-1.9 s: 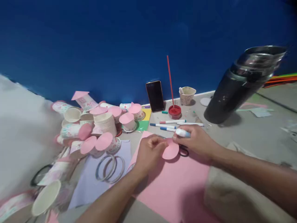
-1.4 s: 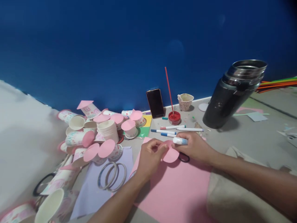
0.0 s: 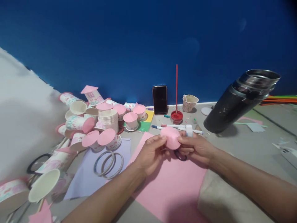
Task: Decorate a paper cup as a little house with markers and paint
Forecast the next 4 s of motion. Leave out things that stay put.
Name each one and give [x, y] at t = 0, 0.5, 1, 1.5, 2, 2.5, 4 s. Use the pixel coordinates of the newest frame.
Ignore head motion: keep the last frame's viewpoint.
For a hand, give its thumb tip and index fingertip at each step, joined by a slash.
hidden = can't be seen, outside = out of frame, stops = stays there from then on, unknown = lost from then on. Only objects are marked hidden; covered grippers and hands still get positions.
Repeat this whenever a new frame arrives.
pink paper cone: [170, 138] [171, 151] [173, 153] [170, 147] stops
white and blue glue tube: [189, 131] [194, 133] [189, 142] [190, 138] [188, 139] stops
left hand: [170, 138]/[169, 140] [178, 162]/[173, 160] [180, 162]/[174, 163] [174, 150]/[170, 152] [175, 146]/[169, 152] [172, 147]/[167, 153] [178, 147]/[169, 153]
right hand: [177, 137]/[182, 141] [182, 144]/[177, 142] [174, 152]/[177, 152] [173, 147]/[175, 149] [172, 147]/[176, 152] [173, 148]/[177, 152] [175, 148]/[177, 151]

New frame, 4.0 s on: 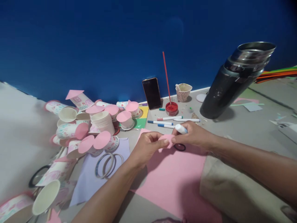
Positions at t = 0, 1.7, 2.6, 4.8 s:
pink paper cone: [166, 141] [158, 131] [161, 141] [155, 146]
white and blue glue tube: [181, 129] [188, 111] stops
left hand: [172, 140]/[166, 147] [153, 125]/[158, 121] [148, 134]/[156, 140] [77, 187]/[86, 183]
right hand: [171, 141]/[174, 143] [190, 118]/[193, 122] [167, 145]/[170, 148] [170, 143]/[173, 143]

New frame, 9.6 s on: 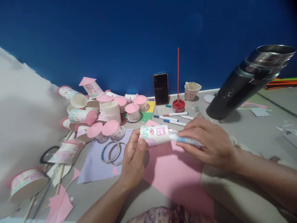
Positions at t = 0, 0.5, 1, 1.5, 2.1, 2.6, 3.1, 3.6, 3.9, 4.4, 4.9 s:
white and blue glue tube: [187, 141] [181, 138] [186, 139] [191, 139] [195, 132] [192, 135] [194, 145] [192, 144] [191, 146] [202, 137] [198, 134]
paper cup with house drawing: [155, 135] [156, 135] [157, 139] [158, 140] [161, 146] [155, 136] [161, 140] [158, 138] [158, 138] [166, 145] [161, 139]
left hand: [144, 137]/[149, 133] [144, 140]/[147, 131] [140, 140]/[151, 131] [136, 147]/[153, 133] [133, 126]/[160, 131] [123, 133]/[150, 122] [138, 145]/[157, 134] [127, 127]/[156, 124] [128, 127]/[157, 125] [136, 163]/[161, 136] [125, 137]/[158, 131]
right hand: [178, 141]/[177, 138] [178, 137]/[182, 141] [180, 139]/[180, 140] [185, 139]/[179, 141] [187, 136]/[183, 132] [182, 136]/[181, 133] [184, 145]/[179, 141] [187, 144]/[182, 144] [187, 146]/[179, 144] [191, 138]/[188, 137] [187, 137]/[186, 137]

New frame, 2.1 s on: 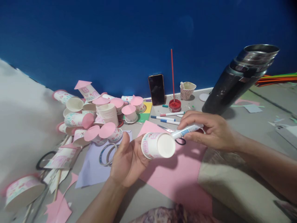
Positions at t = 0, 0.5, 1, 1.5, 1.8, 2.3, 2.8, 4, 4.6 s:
white and blue glue tube: [187, 131] [185, 133] [187, 142] [186, 142] [186, 145] [194, 135] [191, 133] [191, 104] [187, 113]
paper cup with house drawing: [158, 146] [151, 136] [157, 140] [155, 138] [155, 138] [161, 145] [156, 139] [160, 149] [169, 159]
left hand: [129, 128]/[156, 131] [119, 134]/[146, 122] [133, 145]/[154, 134] [124, 128]/[153, 125] [123, 129]/[154, 125] [132, 164]/[157, 136] [120, 138]/[153, 131] [139, 134]/[151, 134] [155, 139]/[162, 140]
right hand: [182, 135]/[178, 131] [177, 136]/[176, 132] [179, 144]/[174, 140] [183, 143]/[178, 143] [182, 145]/[175, 143] [186, 137]/[182, 136] [183, 136]/[181, 136] [188, 105]/[185, 104] [188, 115]/[184, 111]

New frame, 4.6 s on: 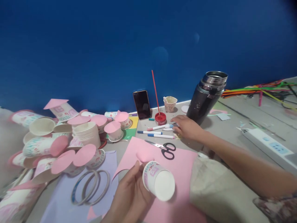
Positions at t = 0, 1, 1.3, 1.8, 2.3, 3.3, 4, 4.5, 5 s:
pink paper cone: [144, 156] [144, 156] [144, 156] [144, 156] [144, 156] [146, 158] [153, 158] [148, 164] [149, 161]
paper cup with house drawing: [158, 180] [138, 161] [143, 158] [146, 160] [147, 139] [119, 150] stops
left hand: [142, 159]/[149, 158] [119, 148]/[132, 148] [120, 148]/[129, 151] [117, 165]/[138, 157] [130, 171]/[132, 174] [134, 165]/[139, 169] [139, 156]/[143, 144] [135, 151]/[152, 154] [134, 150]/[152, 154]
right hand: [173, 127]/[170, 124] [161, 155]/[157, 152] [157, 171]/[154, 148] [161, 159]/[155, 151] [152, 143]/[152, 132] [162, 140]/[164, 144] [158, 157]/[165, 160] [178, 126]/[179, 130] [180, 127]/[174, 127]

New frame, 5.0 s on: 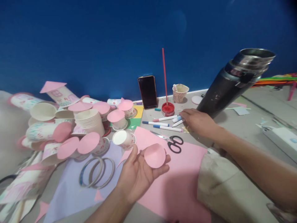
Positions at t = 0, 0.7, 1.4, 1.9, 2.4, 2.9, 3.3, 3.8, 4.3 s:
white and blue glue tube: [178, 118] [159, 151] [164, 149] [163, 149] [160, 149] [159, 151] [162, 148] [160, 148] [160, 149]
left hand: [139, 142]/[158, 147] [136, 146]/[159, 143] [150, 175]/[154, 138] [156, 187]/[151, 137] [148, 176]/[149, 138] [135, 162]/[154, 137] [147, 182]/[148, 139] [142, 173]/[149, 139] [137, 157]/[153, 138]
right hand: [189, 120]/[182, 119] [167, 151]/[165, 150] [165, 153]/[164, 147] [164, 154]/[164, 148] [162, 154]/[162, 149] [162, 155]/[160, 147] [164, 151]/[163, 145] [165, 149]/[164, 148] [165, 149]/[168, 152]

